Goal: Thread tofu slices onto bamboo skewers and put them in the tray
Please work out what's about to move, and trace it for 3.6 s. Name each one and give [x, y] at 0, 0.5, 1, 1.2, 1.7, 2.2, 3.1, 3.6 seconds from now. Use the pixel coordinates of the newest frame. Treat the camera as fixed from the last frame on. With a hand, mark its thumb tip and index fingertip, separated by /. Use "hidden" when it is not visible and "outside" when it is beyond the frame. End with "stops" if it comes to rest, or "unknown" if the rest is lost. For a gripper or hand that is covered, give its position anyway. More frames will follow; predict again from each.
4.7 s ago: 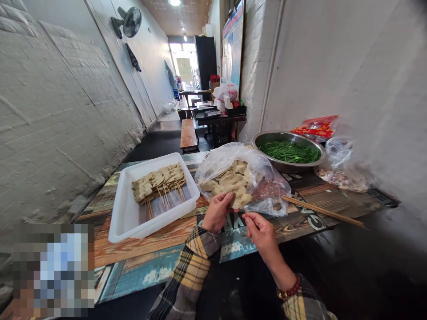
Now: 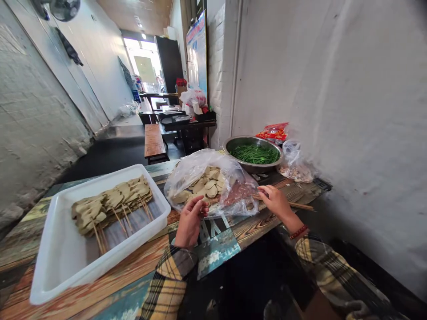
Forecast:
bundle of bamboo skewers: [291, 204] [286, 208] [263, 209] [264, 209] [269, 208] [281, 199] [278, 191] [278, 191]
single bamboo skewer: hidden hidden hidden hidden hidden hidden [253, 192] [235, 235]
left hand: [203, 201]/[203, 198] [205, 202]/[206, 200] [214, 210]/[215, 214] [216, 213]/[218, 217] [212, 209]/[210, 216] [189, 202]/[187, 206] [208, 205]/[206, 208] [195, 202]/[195, 201]
right hand: [260, 193]/[257, 190] [263, 199]/[259, 195] [226, 212]/[226, 213] [229, 212]/[231, 216] [235, 211]/[237, 215] [264, 195]/[257, 193] [249, 178]/[245, 174] [221, 207]/[214, 206]

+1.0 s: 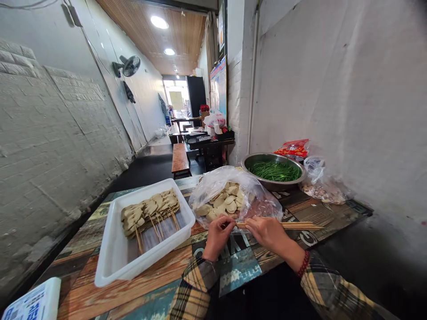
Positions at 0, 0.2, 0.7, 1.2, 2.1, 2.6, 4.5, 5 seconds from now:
bundle of bamboo skewers: [286, 226] [287, 226] [292, 226] [307, 219] [302, 210] stops
single bamboo skewer: hidden hidden hidden hidden [274, 208] [256, 253] [258, 257] [259, 258]
left hand: [235, 223]/[236, 227] [237, 227]/[239, 230] [233, 222]/[232, 229] [213, 213]/[210, 217] [229, 217]/[227, 220] [217, 214]/[217, 213] [218, 212]/[217, 214] [218, 215]/[221, 215]
right hand: [247, 226]/[247, 228] [250, 227]/[252, 231] [256, 226]/[258, 231] [287, 213]/[278, 210] [269, 193]/[265, 189] [241, 221]/[235, 220] [244, 221]/[237, 219] [245, 221]/[239, 219]

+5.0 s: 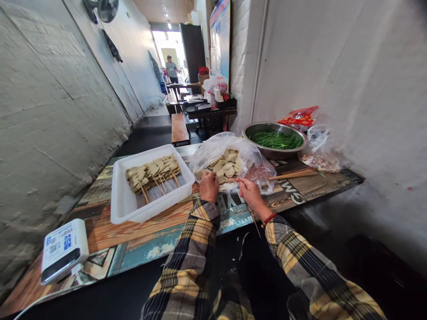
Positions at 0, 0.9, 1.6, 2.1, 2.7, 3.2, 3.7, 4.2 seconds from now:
single bamboo skewer: [251, 211] [250, 209] [252, 209] [250, 208] [250, 208] [249, 209] [249, 206] [243, 197]
left hand: [215, 177]/[218, 177] [213, 173]/[215, 171] [217, 173]/[215, 171] [218, 173]/[218, 171] [219, 173]/[218, 171] [221, 174]/[220, 172] [222, 173]/[220, 173] [226, 174]/[223, 171]

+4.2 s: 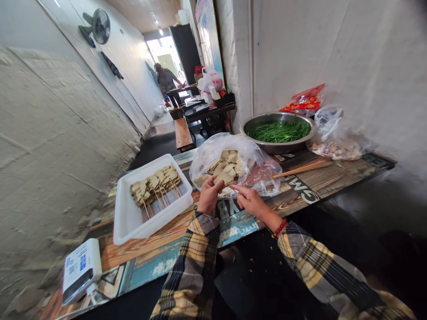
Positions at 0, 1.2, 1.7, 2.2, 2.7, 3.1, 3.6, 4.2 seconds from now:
single bamboo skewer: [246, 203] [240, 200] [240, 200] [233, 191] [231, 194] stops
left hand: [224, 181]/[222, 177] [221, 186]/[219, 183] [224, 187]/[223, 186] [219, 180]/[217, 181] [214, 181]/[216, 182] [216, 182]/[216, 185] [214, 181]/[213, 187] [214, 182]/[214, 189]
right hand: [237, 195]/[228, 187] [234, 196]/[225, 189] [235, 194]/[226, 189] [227, 187]/[221, 185] [226, 190]/[221, 189] [228, 191]/[223, 190] stops

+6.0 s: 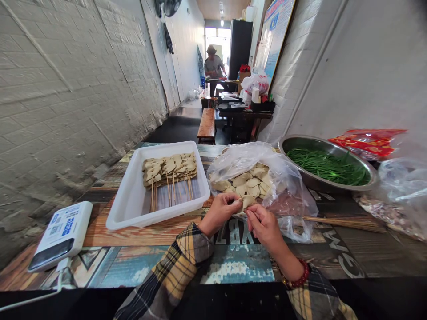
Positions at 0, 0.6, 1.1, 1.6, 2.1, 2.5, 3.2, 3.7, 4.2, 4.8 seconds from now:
single bamboo skewer: [253, 217] [248, 217] [254, 215] [276, 207] [268, 206] [259, 216] stops
tofu slice: [248, 202] [241, 196] [250, 198] [272, 194] [266, 195] [253, 206] stops
tofu slice: hidden hidden hidden [239, 195] [241, 193] [242, 186] [241, 188] [243, 188] [246, 190] [246, 192]
left hand: [246, 201]/[240, 210] [237, 191]/[230, 202] [245, 194]/[244, 197] [233, 189]/[235, 189] [239, 193]/[238, 195] [241, 186]/[235, 185] [241, 189]/[235, 186] [241, 191]/[239, 191] [245, 193]/[241, 191] [246, 192]/[243, 196]
right hand: [246, 210]/[245, 216] [243, 211]/[240, 216] [252, 207]/[248, 213] [273, 202]/[268, 206] [267, 205]/[263, 210] [260, 215]/[256, 220] [258, 218]/[254, 222] [257, 218]/[253, 221] stops

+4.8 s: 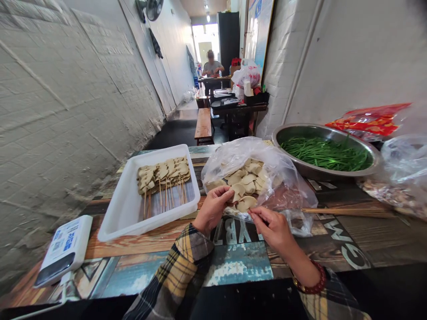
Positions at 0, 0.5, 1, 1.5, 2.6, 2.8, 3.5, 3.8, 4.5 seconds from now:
left hand: [237, 191]/[235, 195] [232, 189]/[230, 195] [232, 190]/[230, 195] [234, 190]/[233, 198] [238, 193]/[238, 195] [238, 196]/[234, 196] [230, 186]/[236, 189] [238, 194]/[241, 192] [234, 190]/[234, 196]

